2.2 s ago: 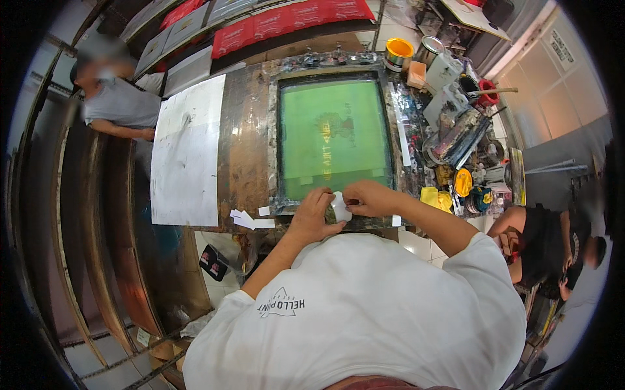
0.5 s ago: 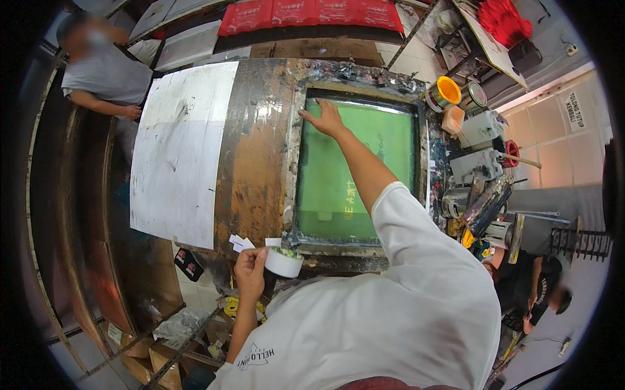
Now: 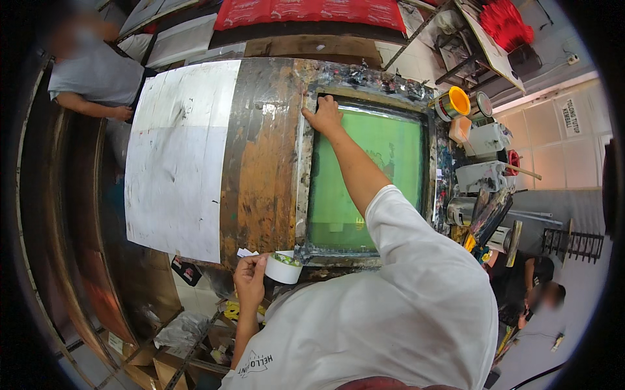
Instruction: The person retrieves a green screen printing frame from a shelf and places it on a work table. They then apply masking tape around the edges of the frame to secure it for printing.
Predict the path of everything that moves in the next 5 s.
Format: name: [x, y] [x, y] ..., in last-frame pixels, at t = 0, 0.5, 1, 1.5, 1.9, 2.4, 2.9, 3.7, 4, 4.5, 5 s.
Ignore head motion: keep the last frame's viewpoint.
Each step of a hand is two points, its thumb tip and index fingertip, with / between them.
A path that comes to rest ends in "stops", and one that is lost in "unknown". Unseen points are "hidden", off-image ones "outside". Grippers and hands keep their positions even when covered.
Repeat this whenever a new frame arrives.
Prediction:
roll of clear tape: [283, 267] [283, 269] [282, 265] [327, 261] [399, 264] [421, 246] [426, 247] [487, 375] [484, 376] [443, 274] [449, 264]
strip of clear tape: hidden hidden hidden hidden hidden hidden hidden hidden hidden outside [142, 389]
left hand: [262, 260]/[261, 260] [264, 259]/[261, 260] [261, 259]/[259, 259] [305, 243]/[303, 245] [325, 248]/[322, 252] [300, 240]/[296, 243] [291, 240]/[285, 240] unknown
right hand: [302, 110]/[318, 102] [298, 110]/[318, 91] [300, 105]/[320, 104] [338, 271]/[330, 256] [400, 265]/[408, 258] [417, 253]/[423, 242] [417, 256]/[427, 247] outside outside [436, 277]/[442, 275] [437, 266]/[457, 249]

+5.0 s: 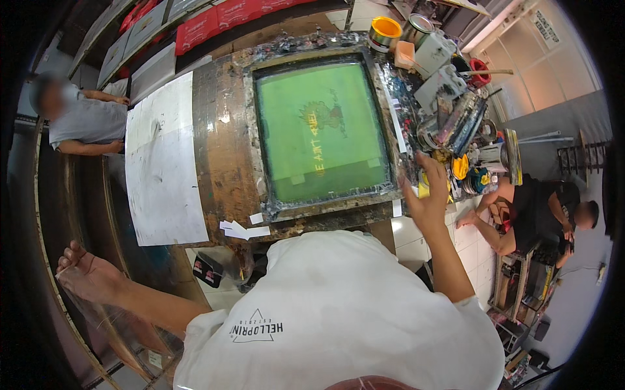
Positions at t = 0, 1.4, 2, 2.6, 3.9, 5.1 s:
strip of clear tape: [112, 327] [307, 67] [307, 67] [308, 65] [308, 70] [308, 62]
left hand: [63, 273]/[65, 263] [258, 77]/[255, 77] [256, 80]/[249, 79] [254, 81]/[251, 75] [265, 79]/[260, 73] [261, 79]/[257, 70]
right hand: [401, 185]/[417, 159] [358, 61]/[365, 64] [357, 64]/[367, 61] [359, 58]/[360, 60] [277, 79]/[278, 69] [352, 58]/[353, 57]

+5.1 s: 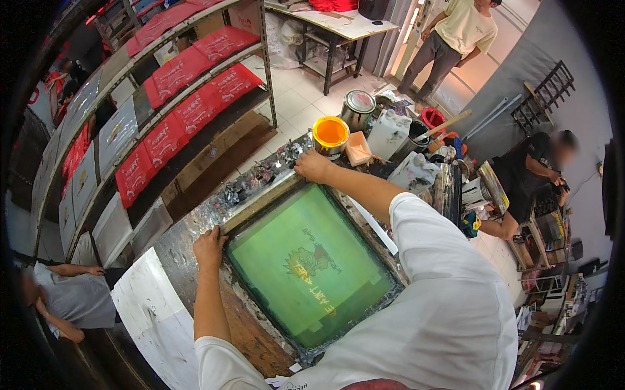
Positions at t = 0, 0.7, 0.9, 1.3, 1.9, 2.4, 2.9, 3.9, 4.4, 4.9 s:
roll of clear tape: hidden hidden hidden hidden hidden hidden hidden [425, 248] [401, 285] [395, 309]
left hand: [225, 238]/[215, 228] [223, 239]/[212, 230] [221, 238]/[214, 230] [216, 235]/[214, 230] [258, 243]/[250, 223] [253, 235]/[234, 218] [237, 228]/[213, 222] [349, 332]/[345, 319] [393, 324]/[379, 306] [389, 329]/[385, 324]
right hand: [303, 171]/[302, 169] [308, 174]/[305, 169] [309, 174]/[304, 170] [309, 165]/[303, 168] [278, 231]/[262, 216] [289, 201]/[284, 176] [282, 188]/[294, 158] [426, 267]/[425, 257] [407, 299]/[403, 294] [393, 324]/[393, 318]

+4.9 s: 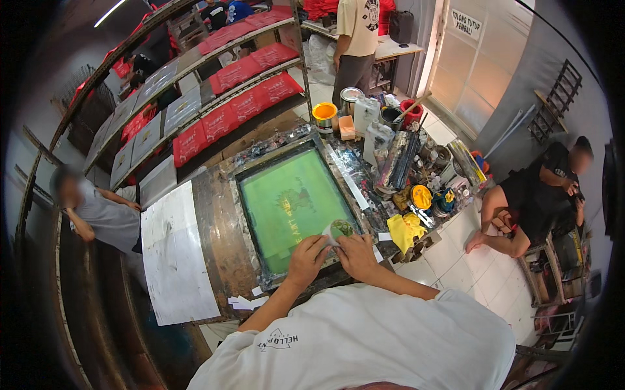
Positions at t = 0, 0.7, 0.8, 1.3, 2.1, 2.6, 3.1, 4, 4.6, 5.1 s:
roll of clear tape: [339, 232] [317, 263] [318, 265] [314, 261] [336, 249] [339, 250] [336, 251] [345, 259] [351, 262] [355, 261]
left hand: [329, 249]/[326, 240] [306, 269]/[308, 256] [309, 271]/[312, 257] [307, 266]/[309, 249] [327, 257]/[332, 233] [329, 256]/[334, 235] [325, 256]/[332, 236] [334, 259]/[335, 255] [341, 260]/[342, 258] [347, 256]/[344, 258]
right hand: [338, 251]/[339, 244] [319, 268]/[324, 262] [321, 272]/[326, 266] [318, 265]/[322, 259] [339, 256]/[342, 247] [343, 261]/[341, 245] [342, 261]/[343, 247] [346, 266]/[347, 252] [351, 269]/[354, 256] [353, 267]/[360, 257]

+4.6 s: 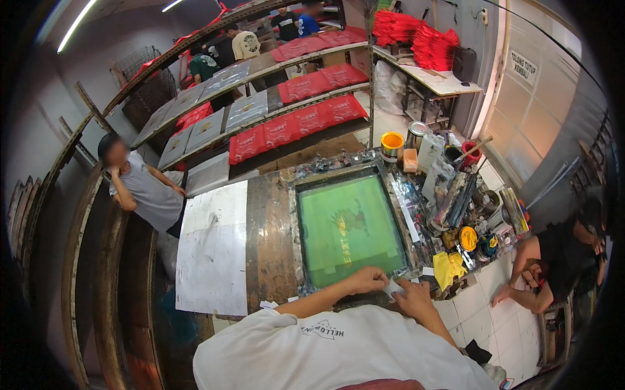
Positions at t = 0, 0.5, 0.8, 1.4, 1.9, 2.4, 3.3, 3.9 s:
roll of clear tape: [394, 289] [398, 288] [393, 292] [401, 284] [398, 258] [413, 278] [418, 216] [400, 300]
left hand: [384, 286]/[385, 284] [392, 282]/[388, 284] [390, 281]/[385, 281] [390, 262]/[384, 262] [387, 232]/[381, 230] [379, 170]/[372, 167] [142, 159]/[142, 157] [68, 244]/[71, 246]
right hand: [394, 295]/[398, 283] [395, 294]/[403, 285] [393, 304]/[402, 296] [398, 286]/[406, 289] [399, 270]/[407, 261] [412, 286]/[419, 289] [409, 242]/[419, 233] [368, 344]/[386, 335]

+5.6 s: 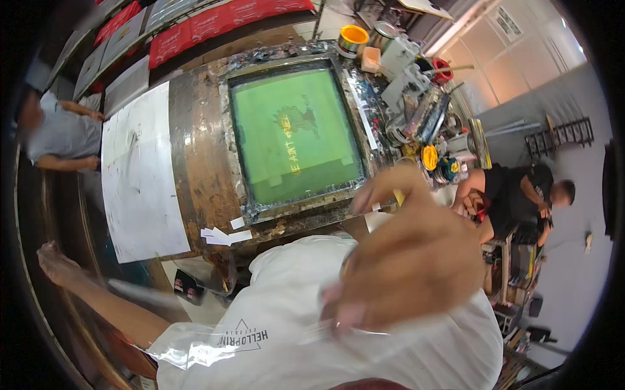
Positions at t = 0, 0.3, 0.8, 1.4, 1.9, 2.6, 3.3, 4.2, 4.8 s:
strip of clear tape: [195, 351] [232, 130] [242, 148] [241, 144] [242, 142] [242, 140] [238, 138] [238, 134] [239, 146]
left hand: [47, 247]/[46, 240] [154, 224]/[157, 225] [258, 226]/[255, 232] [260, 206]/[262, 215] [262, 203]/[261, 209] stops
right hand: [352, 290]/[349, 276] [315, 50]/[321, 47] [243, 82]/[245, 77] [238, 81]/[242, 72] [239, 81]/[243, 74] [237, 84]/[240, 77] [236, 87]/[236, 73] [232, 67]/[236, 60] [223, 88]/[231, 81]

